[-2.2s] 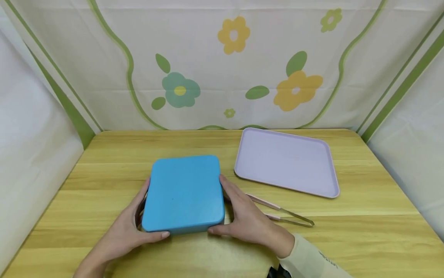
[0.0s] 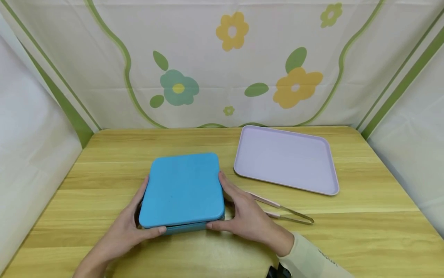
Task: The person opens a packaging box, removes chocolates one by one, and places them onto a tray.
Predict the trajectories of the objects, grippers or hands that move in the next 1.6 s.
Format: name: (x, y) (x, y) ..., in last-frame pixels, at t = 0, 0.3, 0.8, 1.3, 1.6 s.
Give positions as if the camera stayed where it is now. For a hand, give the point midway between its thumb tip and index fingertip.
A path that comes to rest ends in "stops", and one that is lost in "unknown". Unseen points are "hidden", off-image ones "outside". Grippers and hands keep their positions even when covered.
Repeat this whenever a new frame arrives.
blue square tin lid: (183, 188) (183, 188) (183, 187) (180, 173) (180, 165)
left hand: (154, 202) (154, 201) (154, 199) (151, 179) (144, 168)
right hand: (213, 199) (213, 198) (214, 196) (215, 173) (216, 164)

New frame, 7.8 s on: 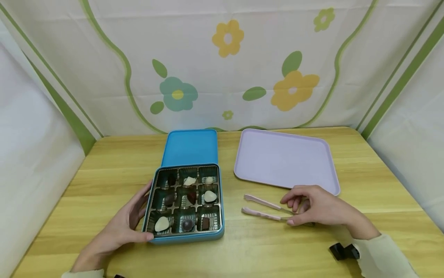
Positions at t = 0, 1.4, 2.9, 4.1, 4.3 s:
pink-tipped metal tongs: (279, 213) (277, 207) (242, 168) (226, 170) (223, 170)
right hand: (286, 214) (286, 215) (251, 174) (228, 172) (223, 172)

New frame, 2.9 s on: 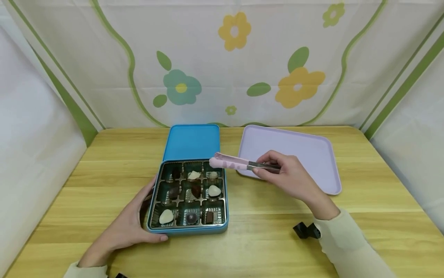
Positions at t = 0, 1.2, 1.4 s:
pink-tipped metal tongs: (248, 164) (232, 165) (229, 166)
right hand: (256, 171) (234, 167) (229, 168)

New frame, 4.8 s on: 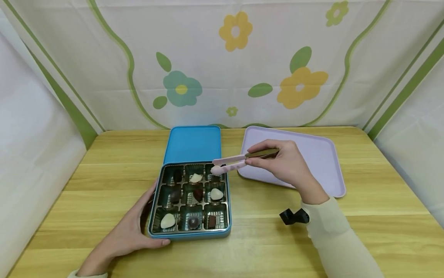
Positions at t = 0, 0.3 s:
pink-tipped metal tongs: (246, 159) (253, 154)
right hand: (248, 158) (257, 151)

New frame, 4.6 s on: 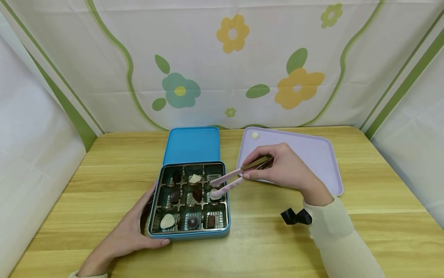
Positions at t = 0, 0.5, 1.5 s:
right hand: (244, 174) (237, 182) (240, 171)

